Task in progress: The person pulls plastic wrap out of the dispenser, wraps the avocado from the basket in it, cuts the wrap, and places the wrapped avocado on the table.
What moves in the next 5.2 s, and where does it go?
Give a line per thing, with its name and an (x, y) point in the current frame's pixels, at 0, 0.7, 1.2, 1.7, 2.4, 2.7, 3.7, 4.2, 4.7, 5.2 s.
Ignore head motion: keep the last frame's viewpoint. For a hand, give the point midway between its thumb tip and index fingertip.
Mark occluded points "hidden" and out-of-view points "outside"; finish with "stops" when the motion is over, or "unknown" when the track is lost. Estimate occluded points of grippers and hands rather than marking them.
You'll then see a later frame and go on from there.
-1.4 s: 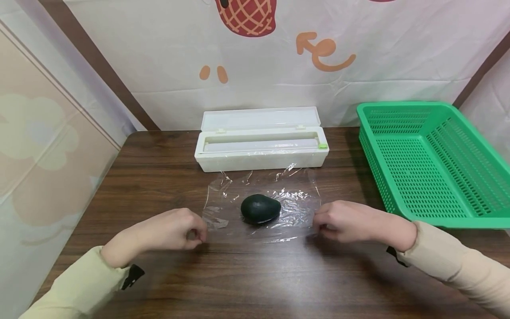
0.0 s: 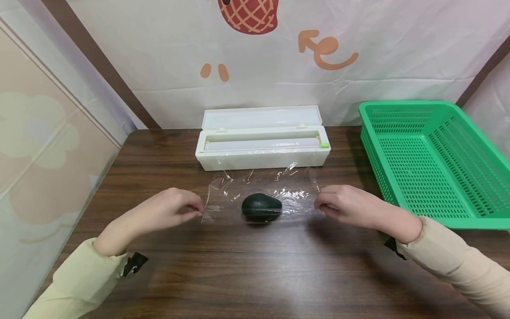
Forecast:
left hand: (190, 215) (192, 205) (196, 199) (200, 200) (204, 207) (204, 206) (230, 203) (241, 208) (243, 204) (245, 200)
right hand: (309, 208) (306, 201) (303, 198) (299, 199) (298, 201) (302, 195) (263, 204) (259, 210) (256, 206) (256, 200)

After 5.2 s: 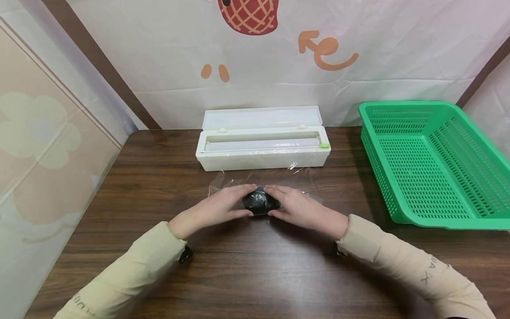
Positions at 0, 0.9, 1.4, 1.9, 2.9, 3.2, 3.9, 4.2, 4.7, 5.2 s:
dark green avocado: (261, 201) (260, 203) (260, 203) (261, 199) (261, 195) (261, 195) (261, 190) stops
left hand: (245, 200) (246, 202) (247, 204) (246, 200) (245, 195) (244, 192) (249, 191) stops
right hand: (256, 200) (256, 201) (256, 202) (256, 198) (254, 193) (252, 193) (252, 187) stops

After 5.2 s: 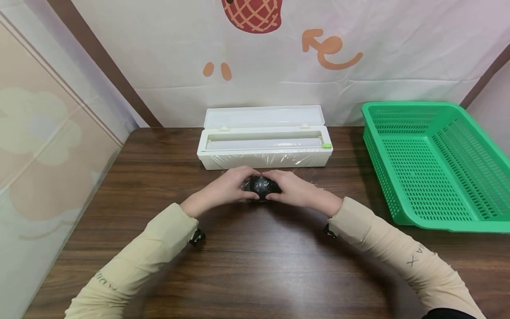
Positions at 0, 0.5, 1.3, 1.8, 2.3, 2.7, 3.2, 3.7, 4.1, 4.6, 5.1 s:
left hand: (250, 187) (250, 186) (250, 187) (252, 181) (258, 170) (261, 164) (265, 155) (272, 150) (276, 148) (281, 145) (288, 143)
right hand: (254, 185) (254, 184) (255, 183) (260, 176) (271, 161) (285, 148) (294, 143) (302, 142) (307, 142) stops

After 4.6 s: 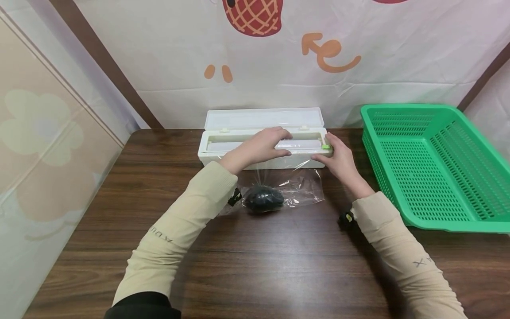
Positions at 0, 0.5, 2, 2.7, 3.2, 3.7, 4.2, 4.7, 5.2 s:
left hand: (281, 146) (288, 144) (314, 145) (317, 148) (318, 148) (314, 147) stops

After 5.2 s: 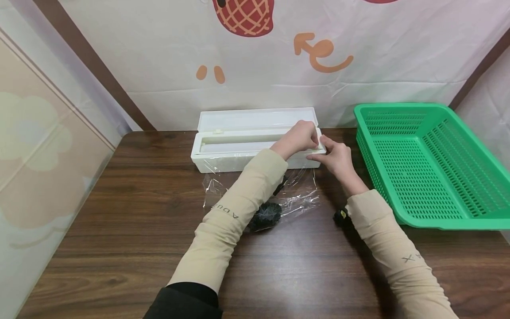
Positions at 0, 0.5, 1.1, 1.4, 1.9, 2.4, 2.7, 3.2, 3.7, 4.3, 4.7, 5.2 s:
small green slide cutter: (314, 147) (313, 148) (313, 147) (312, 147) (311, 148) (310, 148) (309, 148) (307, 147) (304, 148) (303, 148) (300, 148) (299, 148)
left hand: (305, 147) (304, 147) (303, 147) (303, 147) (301, 147) (301, 147) (300, 147) (297, 146) (294, 148) stops

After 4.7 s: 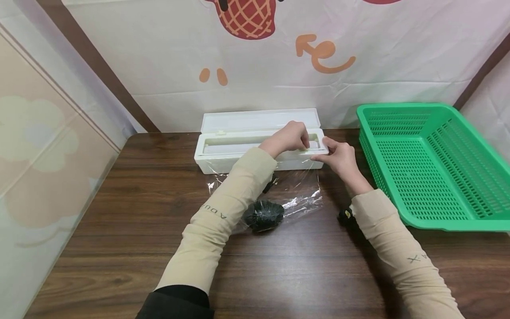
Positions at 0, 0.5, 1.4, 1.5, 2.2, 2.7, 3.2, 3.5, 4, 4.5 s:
small green slide cutter: (303, 149) (301, 149) (298, 149) (297, 149) (295, 149) (290, 149) (288, 150) (286, 150) stops
left hand: (296, 149) (294, 149) (291, 150) (290, 150) (287, 150) (282, 150) (280, 150) (278, 150) (276, 150) (273, 150)

